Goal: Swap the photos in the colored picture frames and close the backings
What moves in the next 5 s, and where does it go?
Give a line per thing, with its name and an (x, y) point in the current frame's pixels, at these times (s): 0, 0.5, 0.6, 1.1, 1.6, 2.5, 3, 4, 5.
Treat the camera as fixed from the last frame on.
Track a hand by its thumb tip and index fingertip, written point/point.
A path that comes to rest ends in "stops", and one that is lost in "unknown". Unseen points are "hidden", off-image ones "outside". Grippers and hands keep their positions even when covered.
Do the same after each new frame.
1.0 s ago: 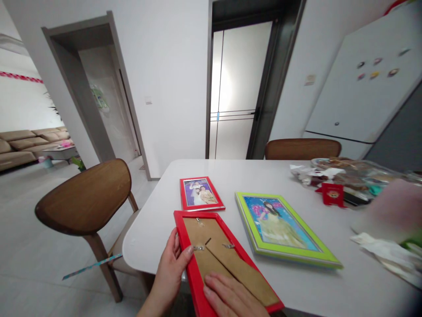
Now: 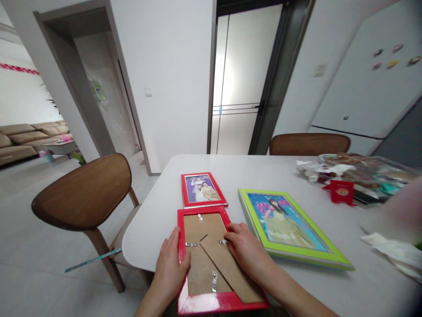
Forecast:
larger brown backing board: (212, 254) (212, 254) (212, 254) (212, 254) (211, 254) (201, 246) (150, 248) (147, 251) (147, 251)
photo of couple in red dress and dark suit: hidden hidden hidden hidden hidden hidden (214, 253) (184, 247) (180, 251)
left hand: (186, 250)/(180, 228) (185, 251)/(180, 229) (185, 251)/(180, 228) (185, 250)/(182, 228) (184, 250)/(181, 228) (183, 235)/(186, 237) (136, 238)/(135, 243) (180, 259)/(174, 232) (171, 295)/(179, 257)
right hand: (229, 238)/(224, 243) (206, 223)/(202, 224) (202, 221)/(199, 222) (188, 245)/(188, 246) (221, 284)/(206, 279) (214, 254)/(207, 235) (237, 243)/(228, 224) (239, 238)/(232, 219) (206, 243)/(205, 227)

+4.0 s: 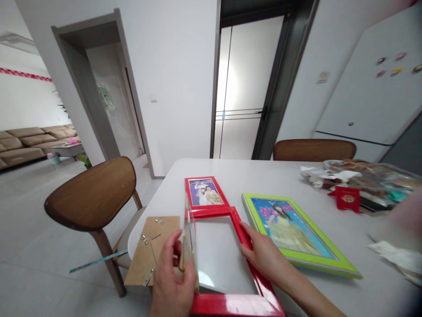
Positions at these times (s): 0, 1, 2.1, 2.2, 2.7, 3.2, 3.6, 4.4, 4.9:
larger brown backing board: (155, 249) (155, 249) (155, 249) (155, 249) (155, 249) (155, 249) (157, 243) (221, 252) (220, 252)
photo of couple in red dress and dark suit: (189, 248) (184, 253) (226, 257) (225, 256) (223, 253) (220, 255) (221, 255) hidden hidden
left hand: (186, 258)/(180, 232) (176, 295)/(184, 257) unknown
right hand: (243, 241)/(236, 223) (211, 245)/(209, 230) (239, 238)/(226, 224) (237, 238)/(225, 224) (235, 233)/(224, 225) (225, 238)/(225, 224) (166, 278)/(168, 244) (258, 294)/(239, 270) (241, 250)/(233, 246)

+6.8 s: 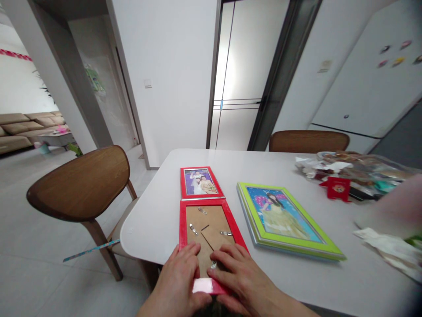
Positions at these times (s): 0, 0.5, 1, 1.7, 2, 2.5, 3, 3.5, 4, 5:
larger red picture frame: (210, 240) (210, 242) (209, 242) (213, 243) (217, 233) (275, 205) (284, 211) stops
larger brown backing board: (210, 239) (208, 239) (208, 240) (212, 242) (217, 231) hidden hidden hidden hidden hidden
photo of couple in red dress and dark suit: hidden hidden hidden hidden hidden (274, 204) (283, 209) stops
smaller red picture frame: (200, 182) (200, 182) (200, 182) (200, 182) (200, 182) (200, 182) (200, 182) (202, 191) (203, 227) (202, 233)
purple wedding photo: (200, 181) (200, 181) (200, 181) (200, 181) (200, 181) (200, 181) (200, 181) (201, 190) (202, 223) hidden
left hand: (203, 301)/(202, 278) (204, 308)/(202, 282) (201, 306)/(201, 280) (215, 306)/(212, 272) (210, 283)/(212, 269) (260, 230)/(235, 200) (264, 225)/(254, 205) (212, 223)/(208, 207) (207, 270)/(209, 256) (183, 269)/(177, 243)
right hand: (220, 300)/(209, 279) (205, 242)/(195, 234) (195, 237)/(186, 235) (208, 203)/(206, 207) (246, 218)/(239, 213) (291, 206)/(280, 198) (302, 205)/(296, 203) (228, 229)/(223, 210) (234, 224)/(230, 208) (214, 276)/(201, 250)

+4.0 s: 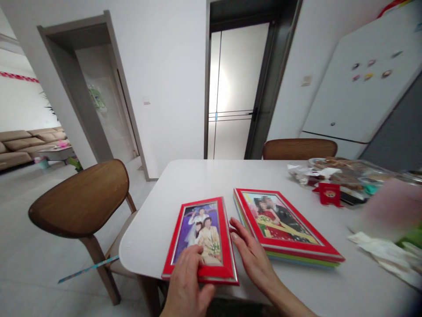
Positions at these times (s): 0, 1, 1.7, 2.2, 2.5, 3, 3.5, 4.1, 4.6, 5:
smaller brown backing board: hidden (200, 242) (201, 242) (201, 242) (201, 242) (201, 242) (200, 242) (170, 235) (149, 240) (140, 242)
purple wedding photo: (200, 234) hidden hidden hidden hidden hidden hidden (206, 241) (206, 241) (205, 235)
left hand: (206, 282)/(207, 267) (183, 283)/(177, 255) (191, 277)/(187, 251) (188, 278)/(185, 275) (188, 277)/(185, 275) (191, 279)/(189, 272) (190, 278)/(189, 261) (154, 237)/(153, 230) (133, 242)/(132, 232) (219, 268)/(212, 231)
right hand: (230, 234)/(227, 218) (213, 288)/(200, 261) (203, 251)/(196, 248) (216, 230)/(212, 233) (187, 234)/(186, 237) (192, 219)/(191, 221) (205, 253)/(202, 239) (212, 232)/(208, 220) (228, 235)/(225, 215) (220, 226)/(227, 205)

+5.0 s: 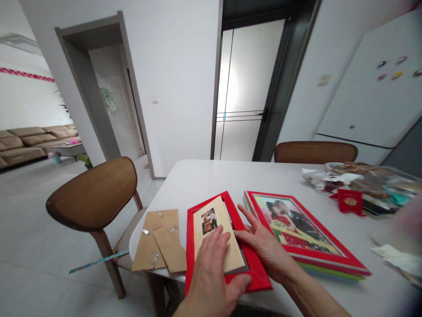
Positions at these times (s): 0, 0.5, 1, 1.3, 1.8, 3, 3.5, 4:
smaller brown backing board: (158, 240) (158, 240) (158, 240) (158, 240) (158, 240) (158, 240) (162, 237) (204, 241)
purple wedding photo: (216, 236) (184, 236) (187, 241) (188, 239) (194, 222) (223, 240) stops
left hand: (232, 271)/(224, 233) (171, 251)/(167, 234) (166, 263)/(165, 248) (183, 273)/(185, 249) (186, 248)/(192, 227) (207, 281)/(208, 253) (142, 269)/(147, 250) (187, 268)/(189, 251)
right hand: (234, 228)/(239, 207) (247, 242)/(237, 224) (243, 247)/(233, 228) (214, 244)/(210, 226) (206, 221)/(209, 205) (230, 224)/(232, 223) (168, 267)/(171, 245) (224, 266)/(216, 246)

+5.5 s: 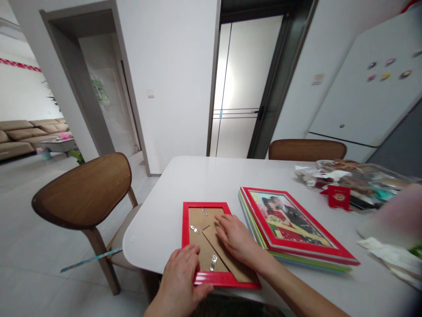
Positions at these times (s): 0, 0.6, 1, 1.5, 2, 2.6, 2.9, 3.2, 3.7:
smaller red picture frame: (213, 240) (212, 241) (212, 241) (213, 240) (212, 240) (207, 221) (203, 200) (248, 193) (299, 215)
smaller brown backing board: (212, 240) (211, 239) (212, 240) (212, 238) (213, 238) (212, 219) hidden hidden hidden
purple wedding photo: hidden hidden hidden hidden hidden hidden (200, 201) (245, 192) (293, 212)
left hand: (207, 291)/(204, 266) (207, 291)/(203, 259) (207, 291)/(202, 264) (208, 291)/(204, 266) (210, 293)/(208, 265) (220, 257)/(218, 228) (194, 208)/(187, 194) (231, 203)/(210, 185) (274, 221)/(266, 205)
right hand: (218, 226)/(214, 220) (206, 207)/(208, 210) (194, 229)/(191, 232) (208, 245)/(199, 247) (226, 272)/(211, 262) (240, 225)/(241, 211) (220, 223)/(213, 218) (275, 209)/(264, 194) (318, 215)/(309, 208)

